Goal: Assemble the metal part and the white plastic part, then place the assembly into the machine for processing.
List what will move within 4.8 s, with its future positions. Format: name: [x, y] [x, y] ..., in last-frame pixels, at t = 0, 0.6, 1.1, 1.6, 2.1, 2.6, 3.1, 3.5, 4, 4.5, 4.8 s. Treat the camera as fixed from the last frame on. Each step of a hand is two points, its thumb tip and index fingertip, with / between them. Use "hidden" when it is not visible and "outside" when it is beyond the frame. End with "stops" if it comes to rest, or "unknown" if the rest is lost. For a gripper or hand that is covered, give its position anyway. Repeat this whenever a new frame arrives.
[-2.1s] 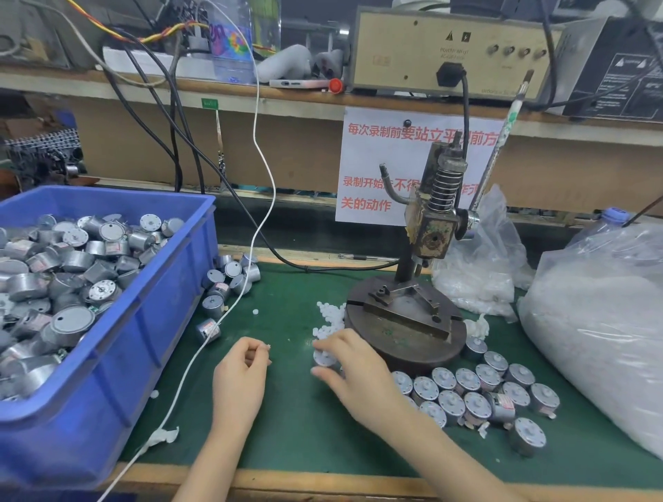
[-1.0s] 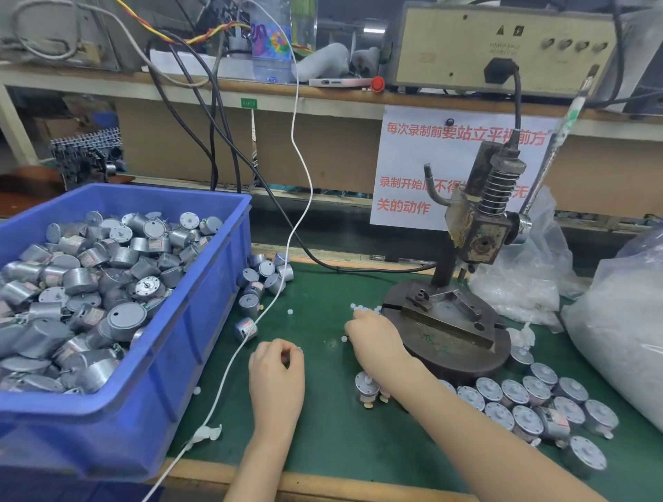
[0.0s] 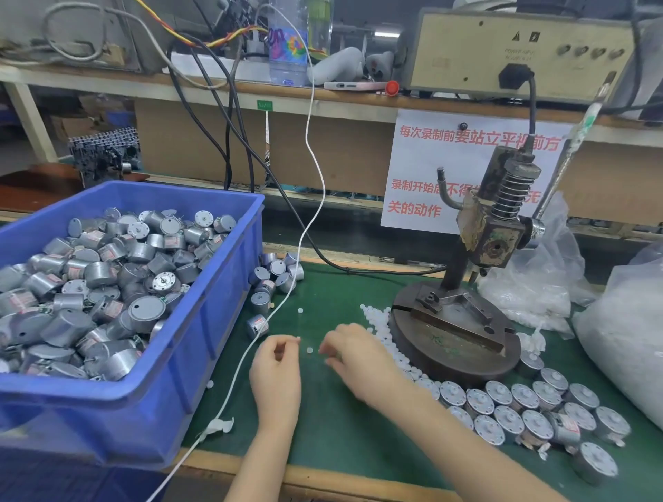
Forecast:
small silver cylindrical motor: [257, 326] [257, 326] [258, 329] [259, 331] [317, 351] [313, 365] [306, 366] [313, 364] [315, 364] [324, 384] [419, 308]
left hand: [291, 341]/[301, 341] [282, 341]/[292, 339] [272, 350]/[285, 350] [279, 347]/[287, 360] [281, 343]/[292, 340] [281, 344]/[292, 343] [284, 345]/[295, 345] [276, 345]/[287, 344] [274, 347]/[286, 346] [291, 347]/[299, 354] [292, 346]/[301, 353]
right hand: [327, 348]/[320, 339] [306, 336]/[297, 330] [257, 318]/[247, 314] [263, 320]/[257, 307] [304, 350]/[306, 342] [314, 357]/[312, 331] [301, 364]/[300, 326] [297, 369]/[293, 333] [297, 368]/[299, 337] [322, 380]/[321, 359] [410, 306]/[413, 286]

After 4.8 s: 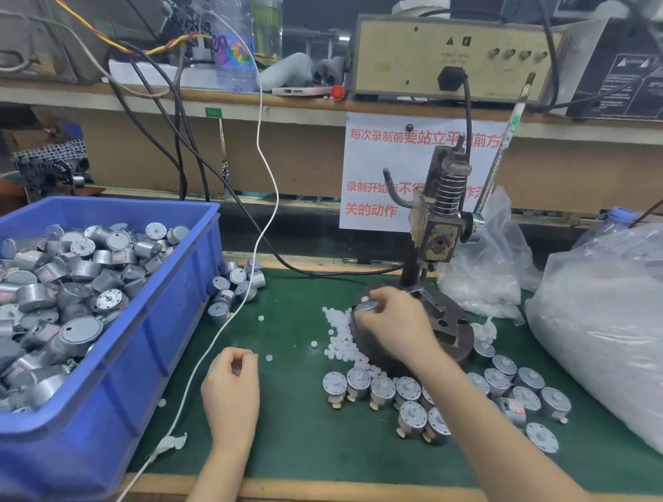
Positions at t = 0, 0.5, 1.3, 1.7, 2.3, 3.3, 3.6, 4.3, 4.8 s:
small silver cylindrical motor: [367, 307] [417, 298] [420, 300] [420, 300] [420, 300] [414, 301] [358, 319] [300, 384] [300, 384]
metal press lever with green and white tape: [507, 138] [507, 138] [508, 137] [554, 177] [548, 161] [506, 139] stops
right hand: [363, 306]/[368, 285] [405, 296]/[417, 286] [483, 136]/[491, 138] [509, 180]/[526, 181] [506, 171]/[511, 164] [405, 298]/[418, 284] [341, 318]/[353, 301] [272, 330]/[262, 309] [218, 323]/[212, 306]

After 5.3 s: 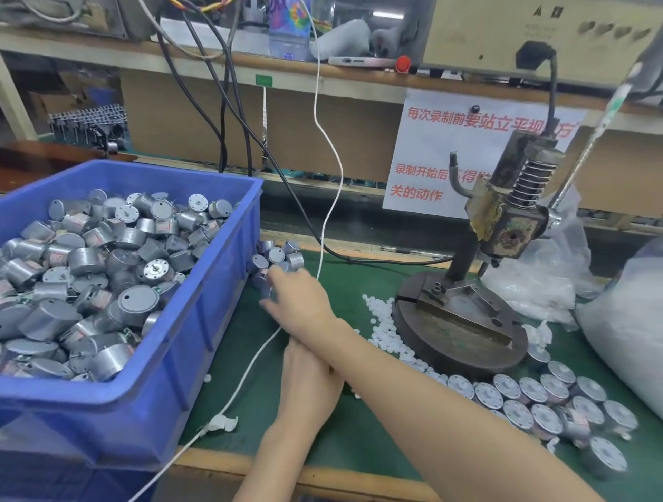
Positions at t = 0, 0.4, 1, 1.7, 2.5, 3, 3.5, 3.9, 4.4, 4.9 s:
small silver cylindrical motor: [268, 291] [338, 295] [374, 329] [363, 332] [342, 356] [332, 363] [328, 368] [330, 369] [403, 329] [473, 291]
left hand: [332, 351]/[337, 334] [349, 321]/[350, 306] [343, 333]/[345, 336] [333, 351]/[335, 351] [321, 368]/[330, 365] [330, 385]/[327, 365] [330, 388]/[325, 367] [289, 364]/[310, 349] [316, 347]/[332, 346] [327, 343]/[347, 339]
right hand: [264, 296]/[269, 270] [321, 295]/[339, 268] [353, 335]/[366, 315] [342, 332]/[356, 324] [337, 352]/[334, 322] [328, 362]/[325, 330] [319, 369]/[319, 328] [311, 377]/[312, 334] [334, 380]/[333, 362] [459, 286]/[469, 276]

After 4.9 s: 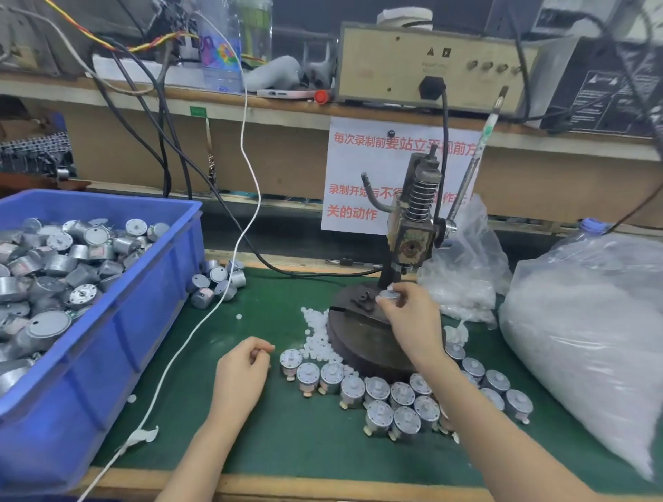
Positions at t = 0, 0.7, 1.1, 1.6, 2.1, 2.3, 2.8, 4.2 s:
small silver cylindrical motor: [390, 298] [391, 304] [392, 304] [392, 304] [392, 304] [392, 304] [383, 312] [331, 411]
metal press lever with green and white tape: [479, 150] [479, 150] [479, 151] [516, 209] [485, 148] [472, 157] stops
left hand: [259, 356]/[276, 351] [253, 358]/[272, 352] [252, 359]/[270, 353] [252, 360]/[271, 353] [256, 359]/[274, 355] [259, 359]/[277, 356] [291, 338]/[296, 339] [294, 347]/[297, 340]
right hand: [378, 294]/[390, 285] [397, 291]/[409, 270] [462, 176]/[478, 161] [482, 203]/[495, 208] [478, 181]/[509, 158] [444, 276]/[444, 266] [372, 309]/[386, 296] [319, 433]/[313, 402]

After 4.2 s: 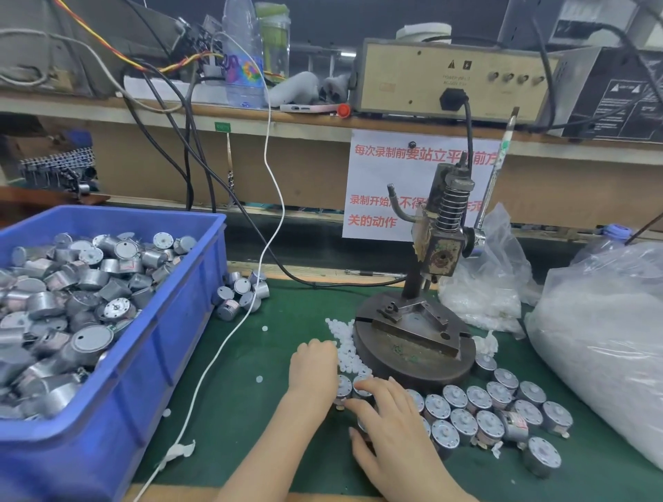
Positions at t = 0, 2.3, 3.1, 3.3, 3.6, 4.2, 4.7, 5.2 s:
small silver cylindrical motor: [228, 309] [284, 322] [272, 388] [268, 389] [265, 390] [270, 384] [292, 386] [415, 317]
left hand: [322, 358]/[324, 351] [281, 350]/[292, 353] [243, 382]/[256, 369] [243, 380]/[256, 370] [241, 383]/[256, 373] [224, 375]/[239, 364] [226, 376]/[241, 368] [226, 374]/[241, 370]
right hand: [353, 447]/[347, 414] [274, 315]/[285, 311] [270, 371]/[268, 343] [266, 374]/[264, 347] [258, 381]/[262, 345] [249, 393]/[239, 364] [280, 384]/[288, 372] [405, 320]/[415, 307]

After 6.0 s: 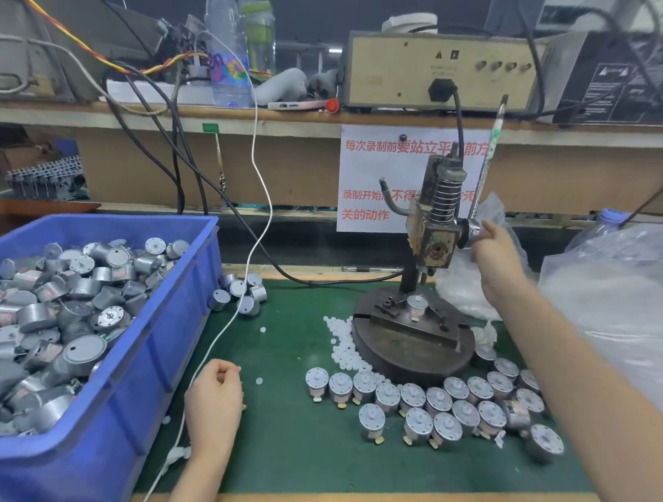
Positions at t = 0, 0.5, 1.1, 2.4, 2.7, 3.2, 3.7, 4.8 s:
small silver cylindrical motor: [416, 307] [416, 307] [416, 307] [346, 410] [346, 409] [348, 409] [355, 404] hidden
metal press lever with green and white tape: [490, 153] [545, 203] [487, 159] stops
left hand: [227, 375]/[241, 374] [229, 375]/[242, 372] [229, 376]/[243, 374] [278, 353]/[293, 348] [329, 333]/[328, 327] [332, 333]/[330, 337] [286, 379]/[288, 383] [289, 371]/[286, 376]
right hand: [472, 247]/[484, 220] [501, 197]/[506, 208] [468, 204]/[461, 195] [332, 462]/[328, 409] [332, 436]/[334, 389] [332, 432]/[332, 392] [342, 397]/[334, 372] [245, 309]/[250, 295]

